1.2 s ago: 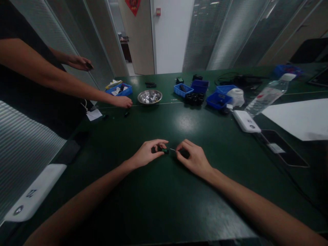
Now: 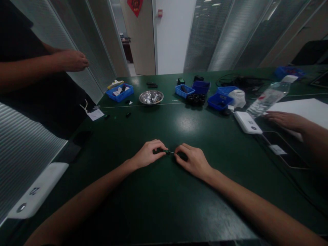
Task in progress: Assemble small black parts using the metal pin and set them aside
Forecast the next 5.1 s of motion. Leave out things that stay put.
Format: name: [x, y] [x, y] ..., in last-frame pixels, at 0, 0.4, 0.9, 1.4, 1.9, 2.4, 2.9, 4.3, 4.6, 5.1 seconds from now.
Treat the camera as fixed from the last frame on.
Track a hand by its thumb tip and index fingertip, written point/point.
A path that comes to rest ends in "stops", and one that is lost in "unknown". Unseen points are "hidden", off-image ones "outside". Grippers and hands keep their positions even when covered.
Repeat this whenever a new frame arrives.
metal pin tool with black handle: [179, 154] [178, 155] [178, 154] [180, 155] [179, 155] [178, 156] [182, 150] [185, 147] stops
small black plastic part: [160, 150] [160, 152] [162, 152] [161, 151] [161, 151] [162, 153] [163, 153] [143, 137] [115, 129] [98, 127]
left hand: [165, 154]/[168, 152] [166, 155]/[170, 153] [167, 157]/[172, 151] [165, 154]/[169, 151] [166, 154]/[170, 151] [167, 156]/[172, 153] [167, 157]/[173, 142] [144, 140]/[147, 135] [118, 131]/[121, 126] [100, 129]/[102, 125]
right hand: [177, 156]/[176, 155] [175, 156]/[175, 155] [175, 155]/[173, 154] [178, 155]/[177, 155] [177, 156]/[176, 155] [174, 156]/[173, 156] [177, 150]/[177, 151] [181, 146]/[180, 148] stops

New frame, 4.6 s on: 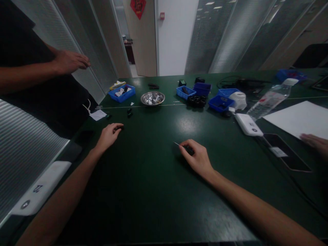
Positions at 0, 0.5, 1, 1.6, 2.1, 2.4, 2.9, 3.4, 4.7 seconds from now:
small black plastic part: [118, 128] [101, 127] [100, 127] [101, 126] [103, 127] [102, 126] stops
left hand: [121, 131]/[124, 126] [103, 128]/[105, 125] [102, 127]/[104, 125] [102, 126]/[104, 122] [106, 127]/[109, 126] [106, 129]/[108, 126] [105, 130]/[103, 128] unknown

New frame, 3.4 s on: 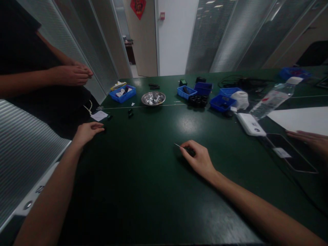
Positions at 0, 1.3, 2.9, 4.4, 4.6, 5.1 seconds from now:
metal pin tool with black handle: [187, 149] [187, 150] [187, 150] [179, 158] stops
small black plastic part: [102, 126] [101, 127] [119, 129] [160, 156] stops
right hand: [183, 149]/[182, 150] [183, 149]/[182, 150] [182, 150]/[181, 150] [176, 159]/[173, 157] [176, 159]/[173, 157] [174, 161]/[170, 159]

